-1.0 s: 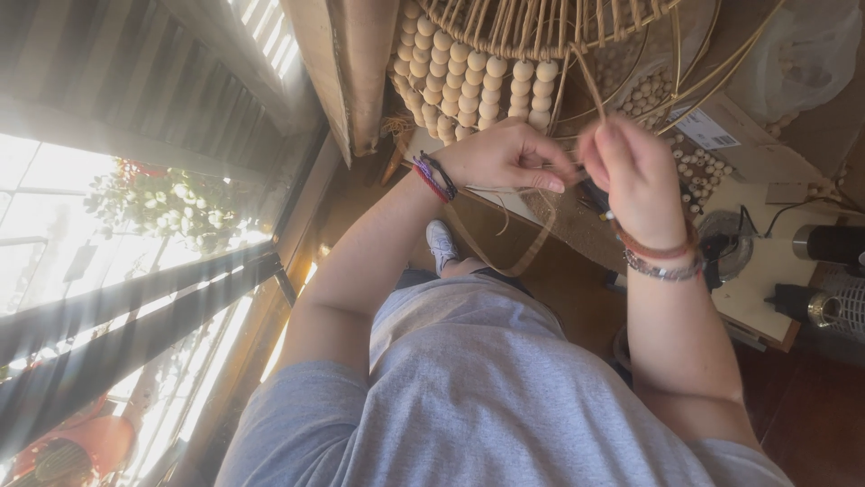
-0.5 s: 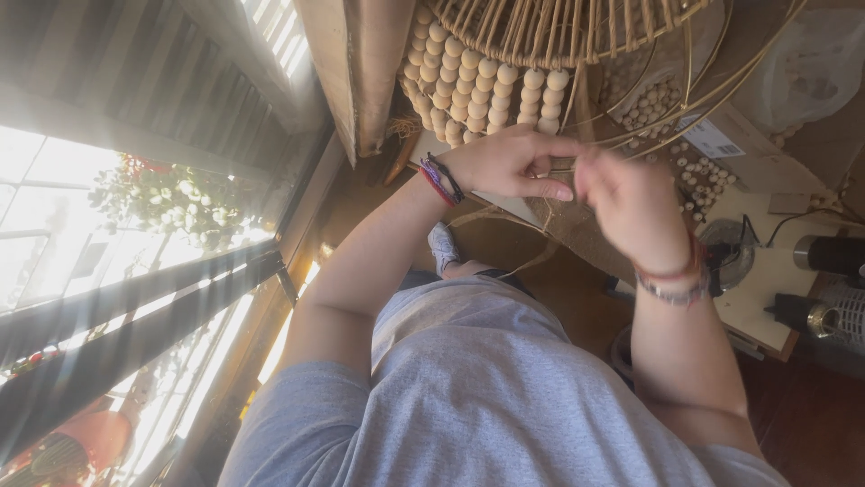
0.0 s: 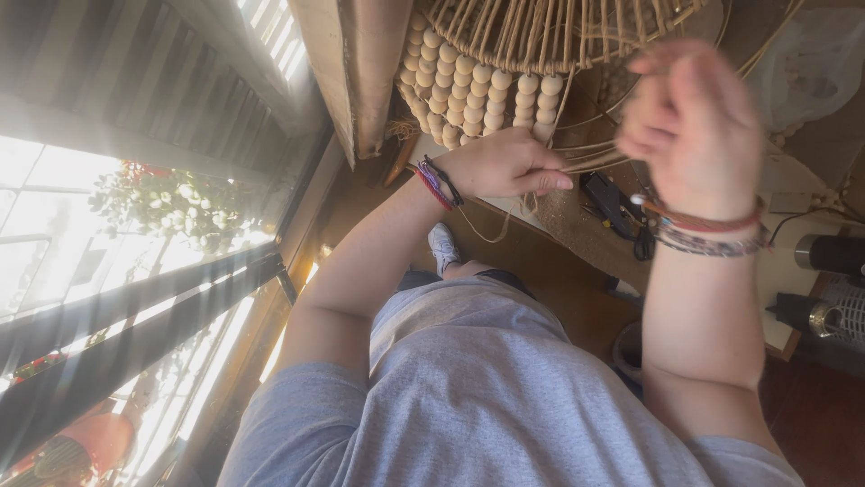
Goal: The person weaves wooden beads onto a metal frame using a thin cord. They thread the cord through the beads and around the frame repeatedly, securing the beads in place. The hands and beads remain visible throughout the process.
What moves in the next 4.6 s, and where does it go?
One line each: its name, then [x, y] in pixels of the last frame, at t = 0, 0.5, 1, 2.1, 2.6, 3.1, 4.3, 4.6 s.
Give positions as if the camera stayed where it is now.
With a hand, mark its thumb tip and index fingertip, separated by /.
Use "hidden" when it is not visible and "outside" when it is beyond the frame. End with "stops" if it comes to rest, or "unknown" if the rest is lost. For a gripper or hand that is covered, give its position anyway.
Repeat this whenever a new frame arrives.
beaded metal lampshade frame: [565, 68] [572, 58] [591, 45] [645, 49] [652, 33] [638, 50] [635, 18] [626, 24]
thin tan cord: [530, 200] [552, 228] [584, 168] [566, 198] [569, 162] [560, 167] [565, 167] [564, 175]
left hand: [568, 183]/[548, 191] [569, 191]/[554, 192] [622, 236]/[598, 243] [534, 206]/[521, 212] [556, 182]/[547, 203] [546, 178]/[546, 181] [538, 180]/[529, 194] outside
right hand: [682, 67]/[639, 58] [639, 143]/[618, 119] [677, 36]/[683, 80] [735, 102]/[725, 137] [734, 59]/[718, 102] [735, 62]/[719, 105] [592, 147]/[638, 175] [596, 161]/[630, 180]

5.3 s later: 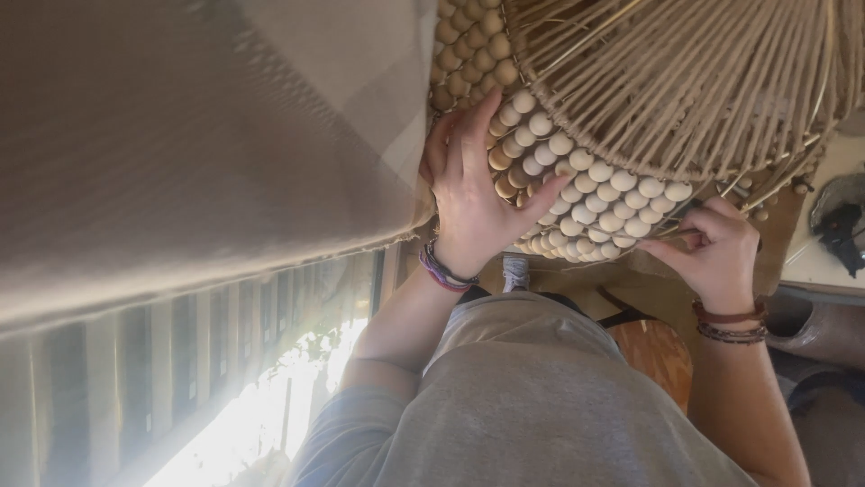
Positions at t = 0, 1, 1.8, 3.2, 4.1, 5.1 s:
beaded metal lampshade frame: [629, 129] [668, 107] [636, 141] [617, 117] [669, 98] [741, 135]
thin tan cord: [622, 257] [624, 257] [556, 238] [622, 198] [671, 186] [727, 244]
left hand: [565, 171]/[495, 100] [699, 192]/[755, 174] [536, 262]/[537, 247] [584, 231]/[603, 236] [673, 210]/[685, 213] [840, 337]/outside
right hand: [640, 244]/[691, 248] [640, 235]/[690, 243] [602, 249]/[663, 242] [659, 44]/[728, 75] outside [815, 249]/[803, 223]

